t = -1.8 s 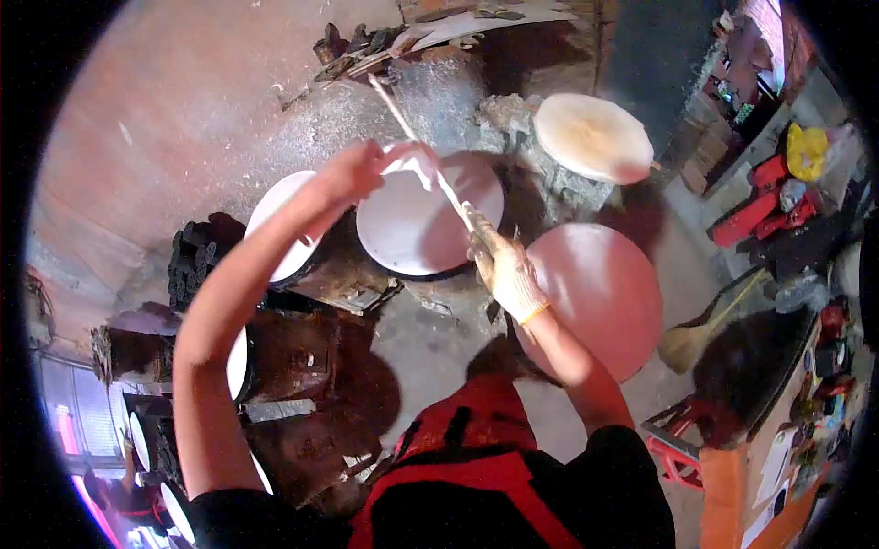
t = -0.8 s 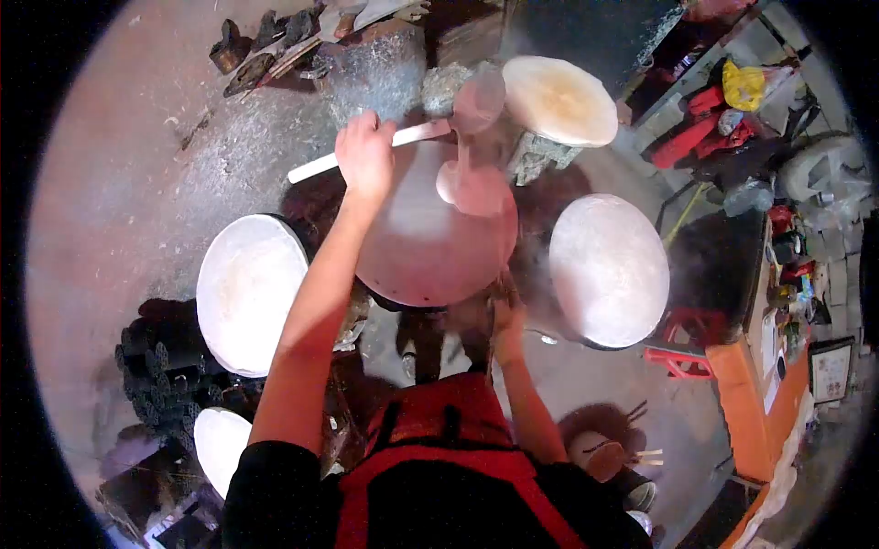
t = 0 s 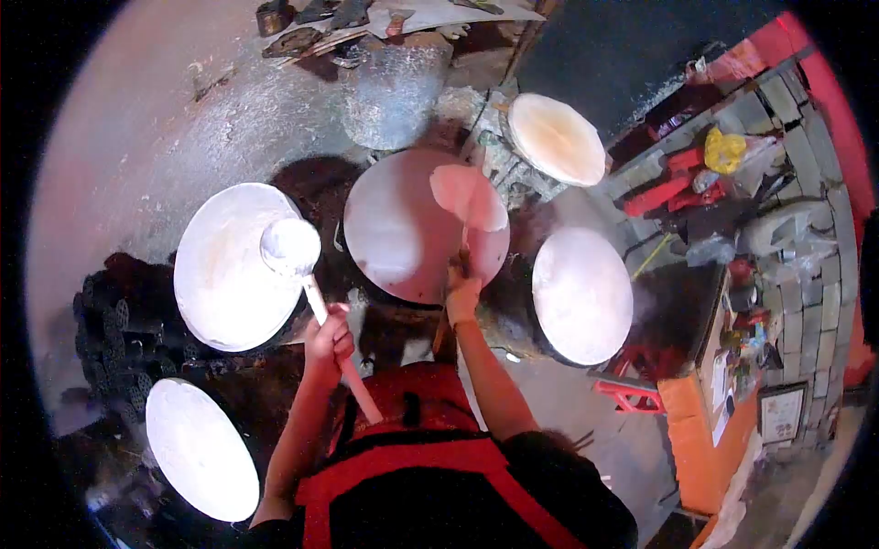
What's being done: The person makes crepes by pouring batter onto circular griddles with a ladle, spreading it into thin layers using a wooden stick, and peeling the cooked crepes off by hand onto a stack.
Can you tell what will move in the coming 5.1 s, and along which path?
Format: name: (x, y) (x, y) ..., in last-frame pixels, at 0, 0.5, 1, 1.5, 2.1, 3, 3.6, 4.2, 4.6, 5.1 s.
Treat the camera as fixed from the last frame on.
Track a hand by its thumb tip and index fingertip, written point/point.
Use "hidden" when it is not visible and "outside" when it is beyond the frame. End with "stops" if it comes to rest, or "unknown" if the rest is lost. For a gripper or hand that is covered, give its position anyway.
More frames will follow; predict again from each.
ladle with white handle: (298, 264) (309, 332) (351, 371) (365, 401) (390, 429) (300, 436) (297, 452) (352, 416) (419, 394) (423, 378)
long wooden spreading stick: (464, 240) (500, 254) (462, 217) (461, 223) (450, 204) (411, 300) (429, 322) (484, 285) (510, 276) (488, 282)
left hand: (338, 313)/(341, 310) (361, 358)/(364, 363) (401, 383)/(397, 374) (413, 395)/(407, 386) (439, 426)/(428, 418) (348, 468)/(344, 458) (343, 484)/(338, 470) (399, 453)/(390, 439) (461, 429)/(452, 422) (452, 419)/(445, 417)
right hand: (452, 265)/(463, 248) (500, 271)/(498, 260) (494, 255)/(486, 241) (507, 251)/(494, 238) (483, 235)/(474, 229) (407, 349)/(410, 327) (426, 345)/(428, 326) (487, 312)/(480, 303) (521, 303)/(518, 301) (486, 309)/(485, 296)

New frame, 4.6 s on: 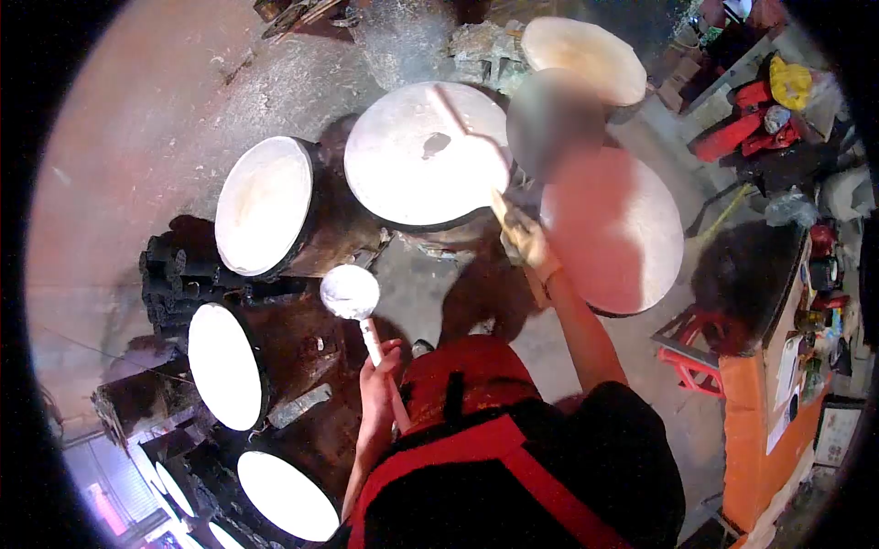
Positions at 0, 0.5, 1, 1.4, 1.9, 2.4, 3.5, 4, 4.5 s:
ladle with white handle: (357, 306) (357, 288) (366, 287) (372, 209) (357, 194) (323, 248) (196, 338) (180, 271) (212, 217)
long wooden spreading stick: (492, 192) (467, 200) (486, 187) (487, 221) (487, 206) (460, 206) (210, 286) outside hidden
cooked round crepe: (264, 205) (264, 205) (264, 205) (264, 205) (264, 205) (264, 205) (264, 205) (356, 32) (588, 53)
left hand: (396, 352)/(396, 344) (382, 337)/(382, 335) (375, 333)/(376, 333) (373, 245)/(372, 254) (358, 235)/(368, 235) (314, 279)/(316, 282) (205, 358)/(209, 355) (182, 296)/(186, 288) (190, 246)/(198, 238)
right hand: (508, 224)/(503, 222) (464, 229)/(465, 216) (481, 210)/(481, 200) (497, 270)/(498, 251) (488, 232)/(484, 226) (489, 264)/(491, 242) (231, 271)/(231, 260) outside (640, 68)/(639, 70)

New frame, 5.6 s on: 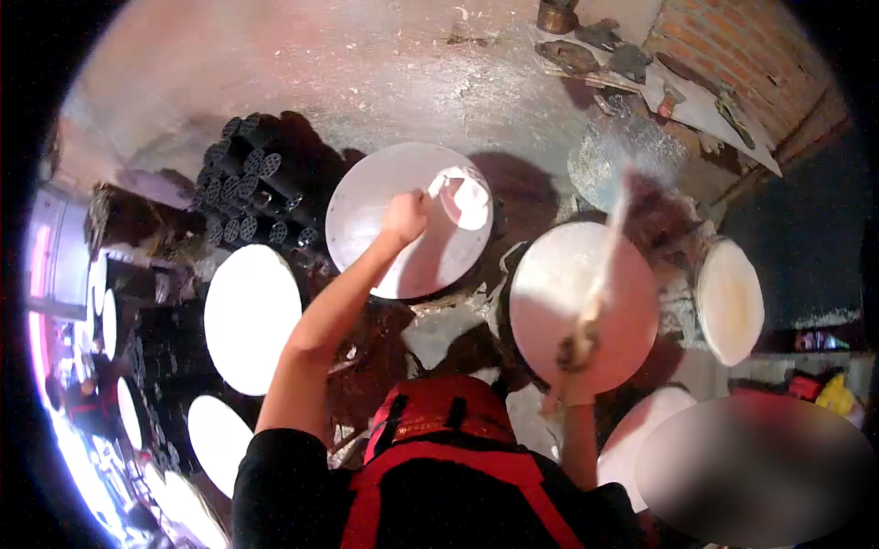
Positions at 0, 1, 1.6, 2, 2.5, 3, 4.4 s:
ladle with white handle: (442, 189) (323, 219) (259, 292) (278, 337) (285, 355) (305, 388) (248, 431)
long wooden spreading stick: (600, 281) (426, 251) (452, 235) (451, 215) (422, 211) (416, 191) (360, 311)
left hand: (424, 203)/(421, 202) (318, 246)/(324, 250) (287, 327)/(292, 333) (313, 361)/(317, 361) (322, 370)/(327, 375) (351, 399)/(350, 392) (281, 461)/(282, 452)
right hand: (580, 342)/(575, 334) (415, 286)/(424, 270) (450, 259)/(450, 246) (469, 258)/(467, 237) (477, 245)/(465, 229) (470, 223)/(453, 214) (362, 339)/(360, 330)

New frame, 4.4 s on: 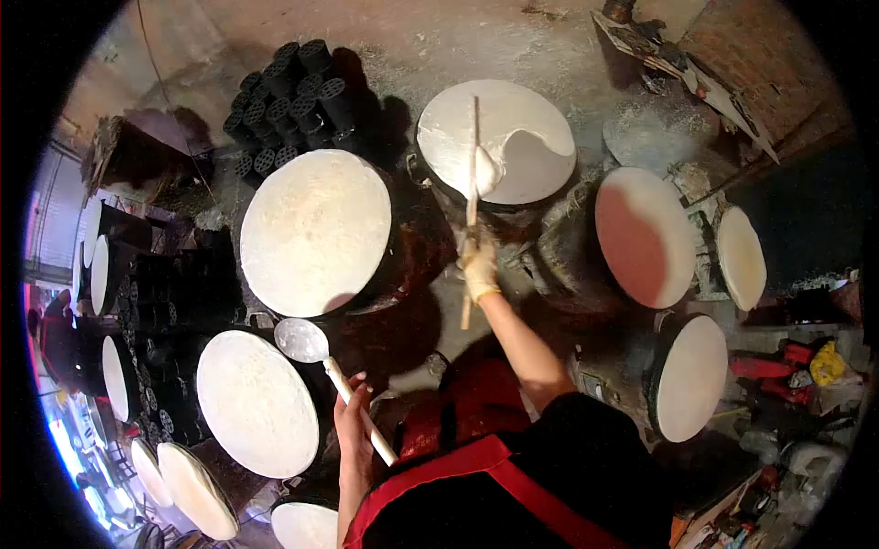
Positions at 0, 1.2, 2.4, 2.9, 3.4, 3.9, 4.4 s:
ladle with white handle: (315, 350) (475, 260) (496, 188) (522, 153) (438, 263) (247, 415) (246, 452)
long wooden spreading stick: (472, 206) (572, 166) (547, 191) (570, 191) (575, 187) (303, 171) (270, 147)
left hand: (363, 388)/(361, 376) (518, 305)/(513, 304) (501, 228)/(499, 236) (515, 185)/(527, 187) (459, 305)/(457, 305) (288, 444)/(289, 437) (278, 477)/(277, 465)
right hand: (472, 235)/(467, 227) (570, 182)/(565, 176) (570, 243)/(567, 223) (583, 221)/(574, 210) (584, 236)/(578, 222) (364, 212)/(370, 204) (319, 154)/(329, 148)

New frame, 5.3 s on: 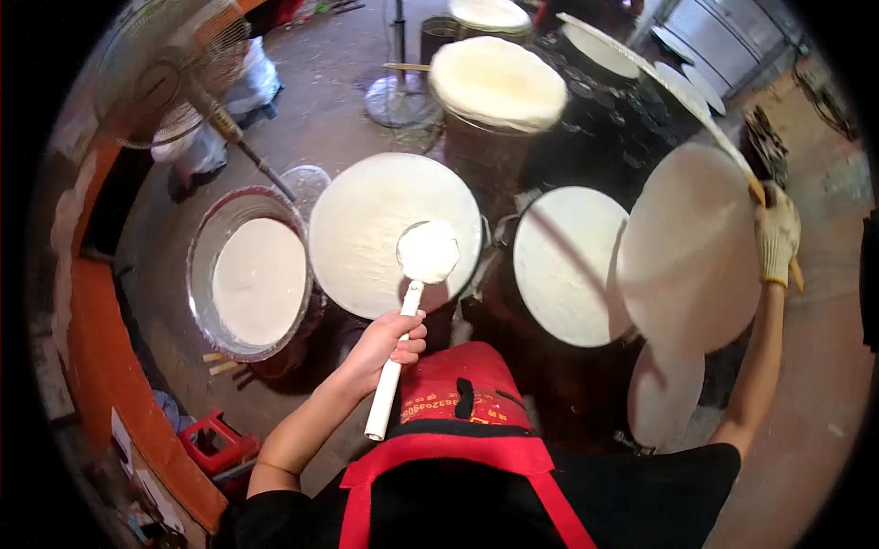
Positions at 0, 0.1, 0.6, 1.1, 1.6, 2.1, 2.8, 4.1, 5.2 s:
ladle with white handle: (422, 269) (405, 259) (333, 225) (349, 292) (535, 386) (655, 443) (701, 400) (666, 302) (656, 463)
long wooden spreading stick: (703, 117) (673, 66) (451, 102) (446, 121) (484, 415) (636, 462) (681, 434) (644, 331) (634, 482)
cooked round crepe: (691, 247) (681, 176) (499, 72) (503, 83) stops
dark oily wiping rag: outside outside outside outside outside outside (703, 463) (651, 434) outside
left hand: (420, 317)/(422, 318) (407, 306)/(406, 308) (345, 273)/(355, 269) (366, 349)/(375, 338) (517, 420)/(517, 423) (645, 455)/(641, 453) (687, 422)/(687, 424) (656, 334)/(652, 335) (644, 475)/(640, 474)
right hand: (766, 199)/(769, 186) (739, 126)/(739, 114) (501, 91)/(500, 90) (509, 145)/(508, 127) (541, 429)/(549, 419) outside (703, 475)/(700, 468) (664, 423)/(654, 427) outside

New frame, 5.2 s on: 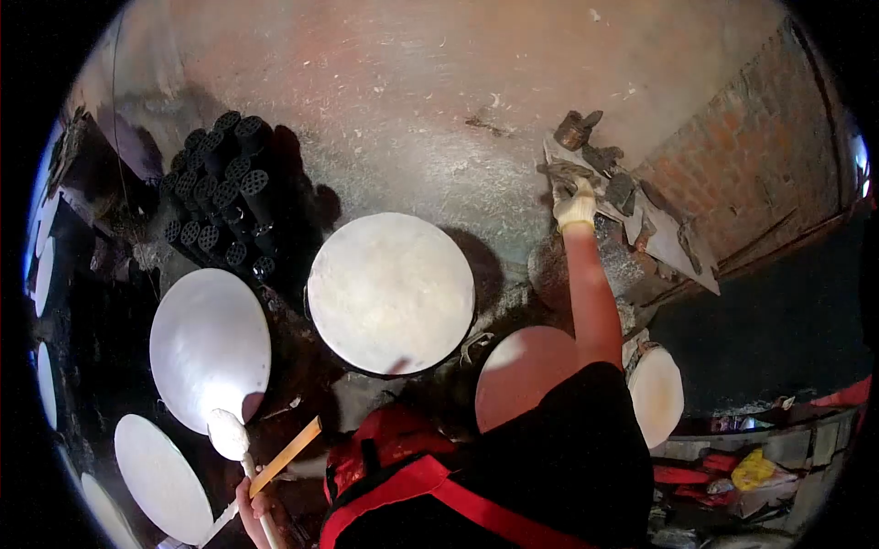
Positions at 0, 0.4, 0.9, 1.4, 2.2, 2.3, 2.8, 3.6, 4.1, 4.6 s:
ladle with white handle: (235, 445) (230, 436) (167, 342) (195, 288) (151, 466) (154, 482) (178, 505) (246, 517) (256, 520) (252, 525)
long wooden spreading stick: (264, 476) (247, 479) (184, 331) (261, 322) (205, 342) (197, 346) (200, 358) (228, 309) (218, 312) (228, 347)
left hand: (246, 478)/(255, 463) (251, 463)/(260, 456) (177, 393)/(165, 384) (211, 325)/(204, 323) (186, 481)/(195, 494) (188, 498)/(196, 513) (206, 516)/(217, 512) (264, 509)/(272, 500) (274, 510)/(273, 500) (269, 521)/(276, 510)
right hand: (570, 178)/(566, 173) (305, 415)/(290, 397) (251, 347)/(221, 328) (298, 372)/(295, 348) (202, 351)/(209, 352) (205, 358)/(211, 361) (209, 376)/(207, 366) (250, 318)/(242, 316) (245, 317)/(237, 315) (264, 332)/(256, 334)

